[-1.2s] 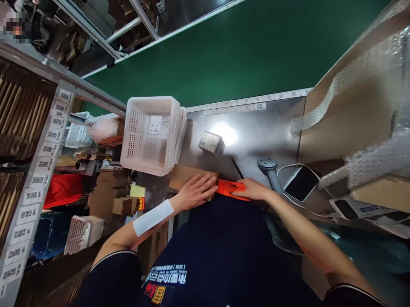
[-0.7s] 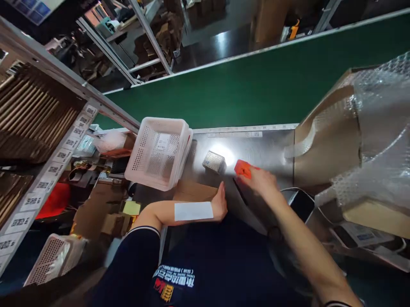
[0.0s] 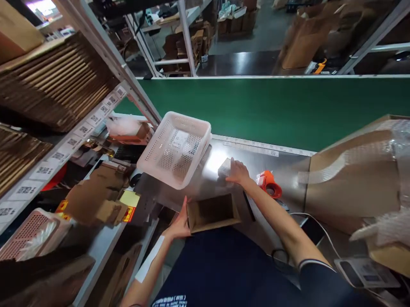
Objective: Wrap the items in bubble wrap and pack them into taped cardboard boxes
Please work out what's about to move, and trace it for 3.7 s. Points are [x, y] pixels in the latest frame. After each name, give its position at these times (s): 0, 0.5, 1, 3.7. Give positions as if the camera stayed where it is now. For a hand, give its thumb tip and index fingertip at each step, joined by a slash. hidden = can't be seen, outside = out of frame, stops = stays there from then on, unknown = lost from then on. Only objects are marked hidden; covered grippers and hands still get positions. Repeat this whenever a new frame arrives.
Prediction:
small cardboard box: [213, 213] [221, 207] [224, 207] [222, 212]
bubble-wrapped item: [227, 169] [222, 208] [226, 205] [221, 209]
left hand: [199, 233]/[185, 196] [207, 219]/[206, 191] [206, 219]/[209, 191] [211, 201]/[210, 187]
right hand: [227, 178]/[230, 158] [234, 226]/[215, 199] [225, 223]/[218, 197] [234, 212]/[237, 201]

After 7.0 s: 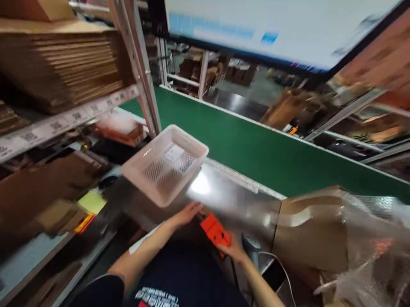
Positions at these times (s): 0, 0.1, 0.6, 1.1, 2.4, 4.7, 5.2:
small cardboard box: hidden [207, 231] [204, 231] [201, 225] [209, 235] [216, 228] [210, 221]
orange tape dispenser: hidden [216, 238] [210, 230] [208, 229] [217, 245] [241, 220] [236, 216]

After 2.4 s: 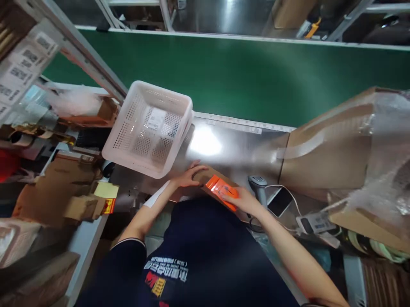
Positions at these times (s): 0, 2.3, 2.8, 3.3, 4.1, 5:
small cardboard box: [215, 185] [218, 178] [211, 174] stops
orange tape dispenser: [223, 191] [246, 162] [242, 160] [242, 164] stops
white shipping label: [156, 119] [156, 119] [156, 116] [177, 142] [224, 199] [212, 196]
left hand: [203, 185]/[207, 170] [215, 177]/[209, 151] [170, 126]/[172, 123] unknown
right hand: [223, 196]/[228, 200] [242, 166]/[245, 169] [239, 170]/[238, 170] [238, 183]/[233, 182] [225, 189]/[223, 189] [222, 193]/[214, 188]

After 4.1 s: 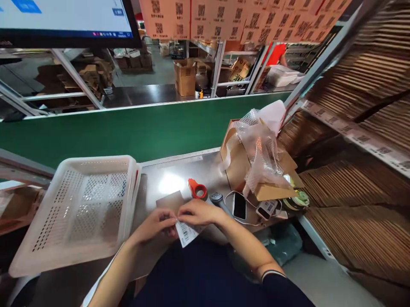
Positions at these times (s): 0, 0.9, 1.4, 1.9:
white shipping label: [186, 232] [163, 238] [166, 214] [166, 206]
left hand: [179, 220]/[175, 226] [171, 226]/[170, 226] [177, 252]/[172, 256] [155, 296]/[153, 299]
right hand: [179, 221]/[178, 222] [175, 226]/[165, 225] [171, 197]/[174, 199] [155, 223]/[157, 206]

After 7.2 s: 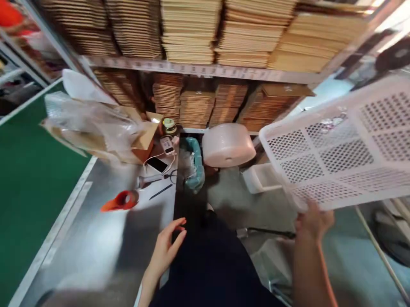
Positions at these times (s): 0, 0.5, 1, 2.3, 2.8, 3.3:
white plastic basket: [343, 145] [305, 151] [280, 155] hidden hidden hidden
gray barcode scanner: [147, 181] [147, 181] [147, 181] [108, 204] outside outside
left hand: [184, 231]/[186, 220] [218, 189]/[217, 184] [219, 189]/[215, 183] outside outside outside

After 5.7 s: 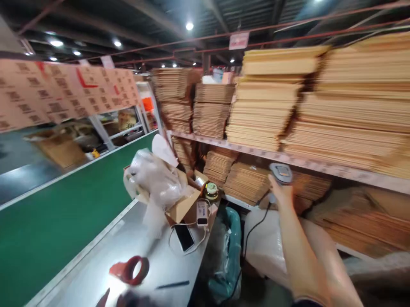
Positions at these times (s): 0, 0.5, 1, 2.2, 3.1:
gray barcode scanner: [280, 176] hidden hidden [163, 229] hidden

